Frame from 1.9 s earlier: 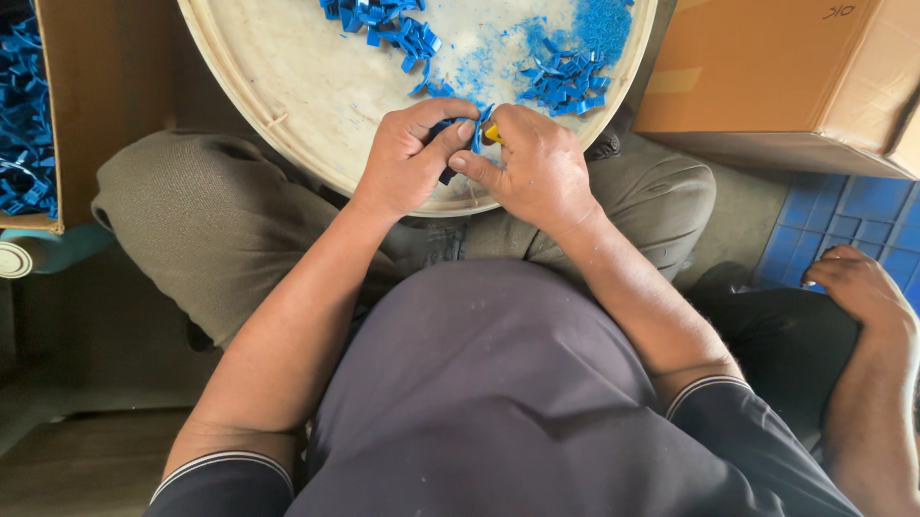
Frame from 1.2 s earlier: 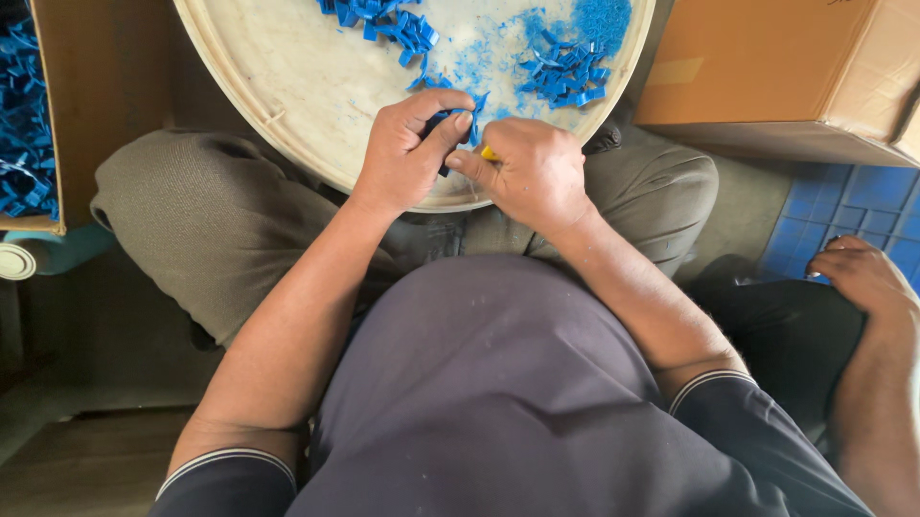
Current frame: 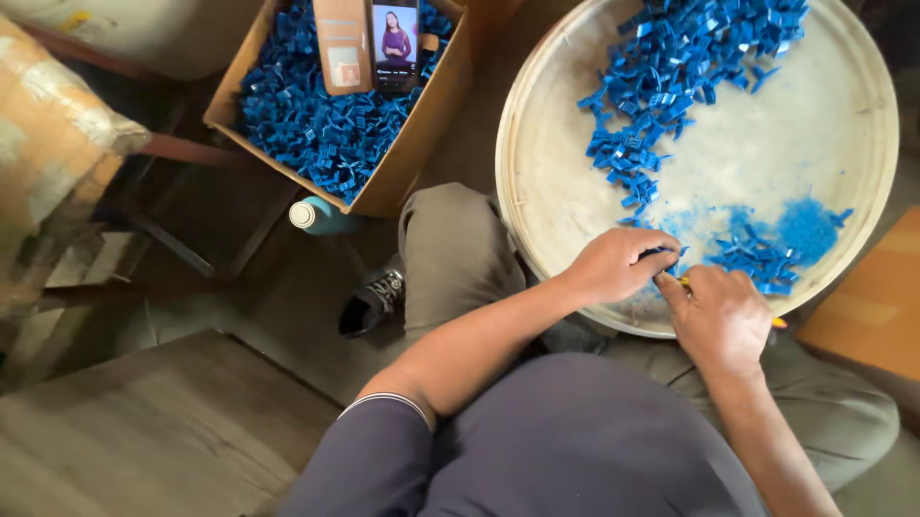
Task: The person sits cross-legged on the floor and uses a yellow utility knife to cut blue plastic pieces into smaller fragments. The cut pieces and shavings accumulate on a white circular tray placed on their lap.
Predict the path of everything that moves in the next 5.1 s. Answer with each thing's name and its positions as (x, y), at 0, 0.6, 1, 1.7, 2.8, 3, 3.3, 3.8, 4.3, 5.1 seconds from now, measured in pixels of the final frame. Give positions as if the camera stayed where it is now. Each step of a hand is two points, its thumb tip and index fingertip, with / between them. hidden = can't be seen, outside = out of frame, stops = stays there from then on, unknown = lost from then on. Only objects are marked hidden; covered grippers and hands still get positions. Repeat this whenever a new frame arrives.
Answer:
yellow utility knife: (687, 283) (707, 297) (684, 285) (687, 293) (699, 272) (686, 272) (678, 271) (676, 269) (682, 264) (674, 255)
handful of blue plastic pieces: (658, 257) (657, 264) (632, 282) (632, 286) (639, 262) (639, 260) (638, 263) (641, 262) (639, 257) (640, 266)
left hand: (671, 257)/(677, 248) (684, 275)/(691, 260) (666, 279)/(670, 287) (668, 292)/(669, 301) (663, 272)/(674, 246) (663, 273)/(674, 247) (663, 275)/(673, 248) (662, 273)/(674, 249) (665, 272)/(671, 248) (667, 283)/(676, 263)
right hand: (654, 281)/(688, 296) (689, 273)/(690, 280) (640, 294)/(677, 285) (647, 304)/(685, 304) (693, 274)/(686, 256) (683, 278)/(684, 261) (674, 277)/(680, 265) (674, 275)/(680, 262) (682, 269)/(680, 256) (681, 280)/(673, 296)

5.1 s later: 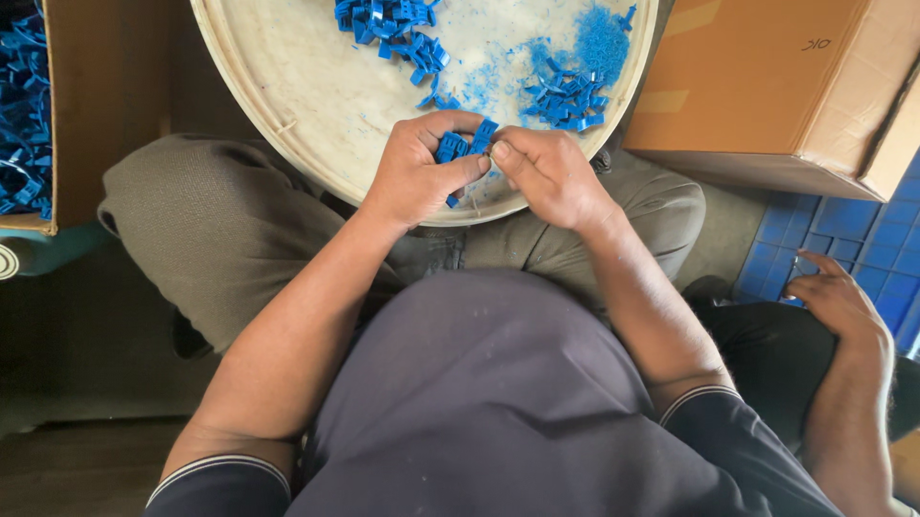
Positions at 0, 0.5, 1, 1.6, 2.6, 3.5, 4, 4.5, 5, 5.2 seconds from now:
yellow utility knife: (488, 122) (485, 117) (524, 78) hidden (501, 143) (503, 162) (486, 155) (500, 149) (496, 133) (474, 142)
handful of blue plastic pieces: (456, 149) (398, 107) (443, 133) (444, 132) (438, 166) (443, 175) (432, 167) (430, 176) (436, 158) (434, 154)
blue plastic clip: hidden (451, 114) (479, 93) hidden (483, 152) (488, 164) (470, 141) (468, 136) (467, 123) (464, 120)
left hand: (488, 159)/(490, 131) (427, 85)/(415, 89) (458, 81)/(464, 86) (467, 98)/(476, 100) (464, 154)/(467, 161) (478, 158)/(480, 163) (461, 145)/(459, 145) (448, 138)/(454, 144) (462, 132)/(466, 123) (458, 120)/(469, 122)
right hand: (500, 150)/(501, 168) (474, 127)/(478, 109) (498, 84)/(505, 79) (498, 106)/(492, 89) (470, 176)/(502, 155) (466, 180)/(514, 170) (453, 161)/(492, 163) (472, 153)/(482, 142) (476, 142)/(476, 153) (452, 158)/(462, 160)

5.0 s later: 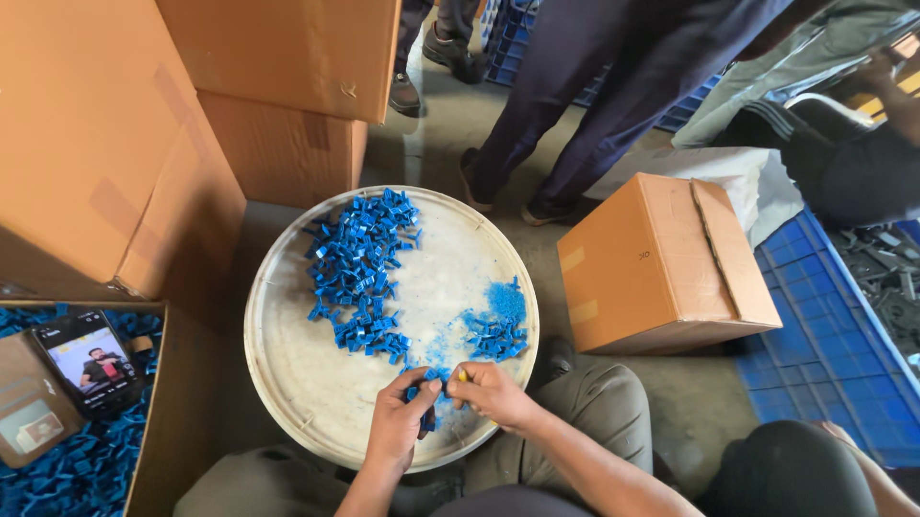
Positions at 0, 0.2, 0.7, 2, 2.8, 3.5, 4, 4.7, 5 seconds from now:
yellow utility knife: (461, 376) (448, 388) (457, 374) (458, 393) (459, 406) (450, 358) (451, 370) (446, 395) (448, 401)
handful of blue plastic pieces: (423, 408) (420, 405) (421, 414) (421, 421) (418, 431) (405, 406) stops
blue plastic clip: (438, 376) (436, 375) (443, 383) (453, 402) (446, 404) (420, 372) (432, 377) (436, 387) (435, 388)
left hand: (436, 383)/(438, 376) (431, 376)/(440, 375) (438, 388)/(447, 386) (444, 400)/(448, 405) (436, 406)/(442, 414) (404, 372)/(415, 366) (419, 381)/(426, 372) (427, 388)/(432, 382) (428, 390)/(430, 384)
right hand: (449, 387)/(452, 395) (435, 404)/(443, 404) (434, 405)/(444, 372) (439, 419)/(465, 400) (434, 423)/(467, 412) (434, 369)/(435, 372) (433, 406)/(443, 369) (420, 413)/(459, 402) (422, 415)/(460, 407)

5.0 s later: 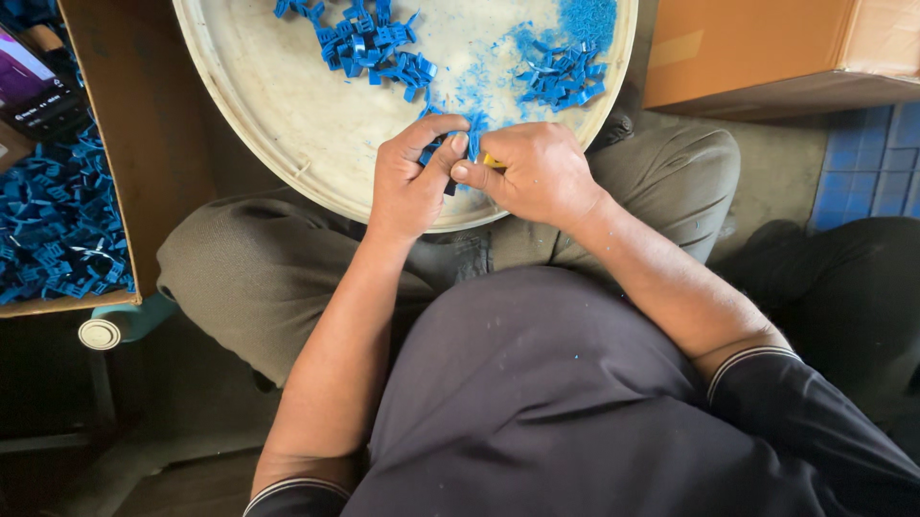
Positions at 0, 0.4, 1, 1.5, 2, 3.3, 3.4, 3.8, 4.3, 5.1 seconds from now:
yellow utility knife: (490, 159) (524, 131) (528, 135) (555, 134) hidden (487, 136) (492, 122) (540, 139) (541, 148) (541, 150)
handful of blue plastic pieces: (438, 161) (432, 155) (432, 153) (412, 159) (401, 176) (431, 163) (437, 171) (433, 139) (432, 148) (439, 151)
blue plastic clip: (474, 141) (468, 131) (469, 132) hidden hidden (450, 135) (458, 142) (449, 103) (446, 114) (451, 123)
left hand: (464, 142)/(467, 134) (456, 135)/(460, 126) (457, 134)/(460, 125) (430, 155)/(429, 153) (411, 150)/(419, 142) (449, 150)/(453, 141) (452, 148)/(457, 144) (459, 133)/(451, 97) (458, 139)/(451, 97) (461, 143)/(459, 105)
right hand: (455, 175)/(505, 169) (455, 168)/(485, 129) (460, 171)/(490, 139) (452, 187)/(473, 174) (458, 176)/(446, 145) (490, 145)/(480, 129) (492, 121)/(487, 111) (519, 136)/(515, 111) (514, 139)/(508, 127) (511, 136)/(506, 130)

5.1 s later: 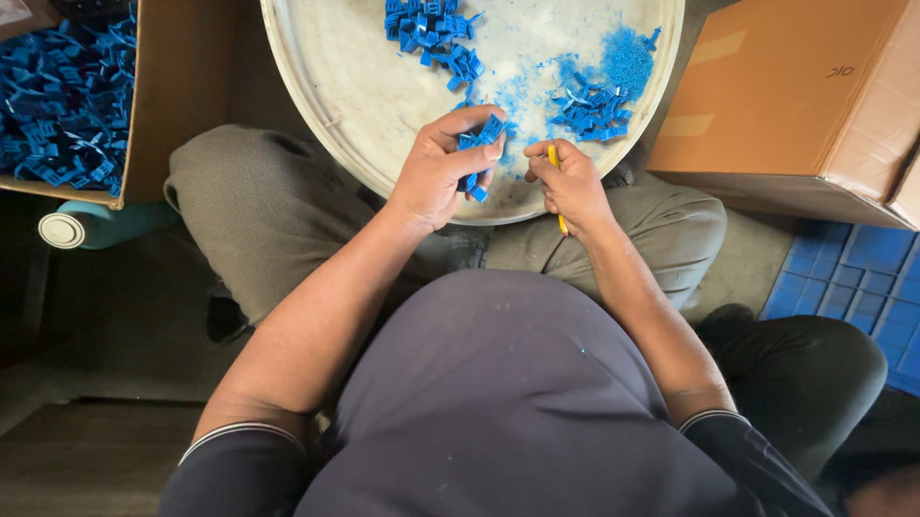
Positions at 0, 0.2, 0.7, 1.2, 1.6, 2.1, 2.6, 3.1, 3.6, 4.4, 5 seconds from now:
yellow utility knife: (556, 181) (558, 181) (558, 181) (564, 177) (563, 173) (557, 185) (501, 130) (511, 125) (512, 132) (512, 145) (515, 164)
handful of blue plastic pieces: (471, 152) (469, 145) (471, 144) (464, 113) (30, 36) hidden hidden hidden hidden hidden hidden
blue plastic clip: (490, 131) (487, 117) (488, 123) (468, 90) hidden hidden hidden hidden hidden hidden hidden
blue plastic clip: hidden hidden hidden hidden hidden hidden (475, 131) (474, 134) (482, 131) (501, 155) (504, 160)
left hand: (495, 150)/(500, 117) (498, 139)/(496, 109) (503, 136)/(500, 107) (479, 92)/(473, 76) outside outside (461, 143)/(460, 129) (476, 137)/(475, 122) (481, 126)/(486, 141) (480, 151)/(488, 162) (494, 152)/(498, 165)
right hand: (533, 160)/(529, 154) (533, 160)/(529, 154) (532, 158)/(529, 153) (539, 154)/(537, 151) (541, 148)/(536, 143) (530, 159)/(532, 164) (482, 137)/(501, 132) (491, 127)/(503, 126) (488, 138)/(489, 127) (483, 169)/(510, 147) (481, 173)/(524, 174)

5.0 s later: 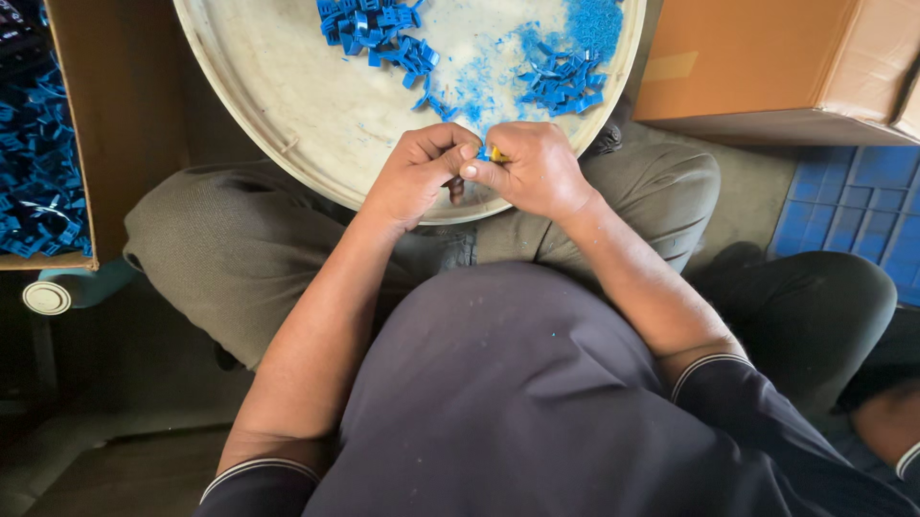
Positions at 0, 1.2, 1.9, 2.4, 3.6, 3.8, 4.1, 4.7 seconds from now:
yellow utility knife: (496, 154) (506, 118) (502, 146) (501, 138) (496, 128) (491, 128) (495, 132) (499, 140)
blue plastic clip: (483, 152) (480, 132) (483, 142) (488, 146) (477, 126) (478, 128) (483, 128) (489, 132)
left hand: (471, 147)/(477, 158) (468, 132)/(482, 135) (472, 138)/(485, 146) (475, 140)/(491, 152) (460, 126)/(469, 116) (465, 124)/(471, 117) (471, 124)/(477, 116) (477, 128)/(480, 118)
right hand: (461, 171)/(507, 162) (470, 157)/(498, 125) (464, 163)/(513, 149) (462, 163)/(508, 147) (461, 163)/(494, 132) (451, 165)/(497, 136) (457, 166)/(502, 138) (463, 165)/(506, 147)

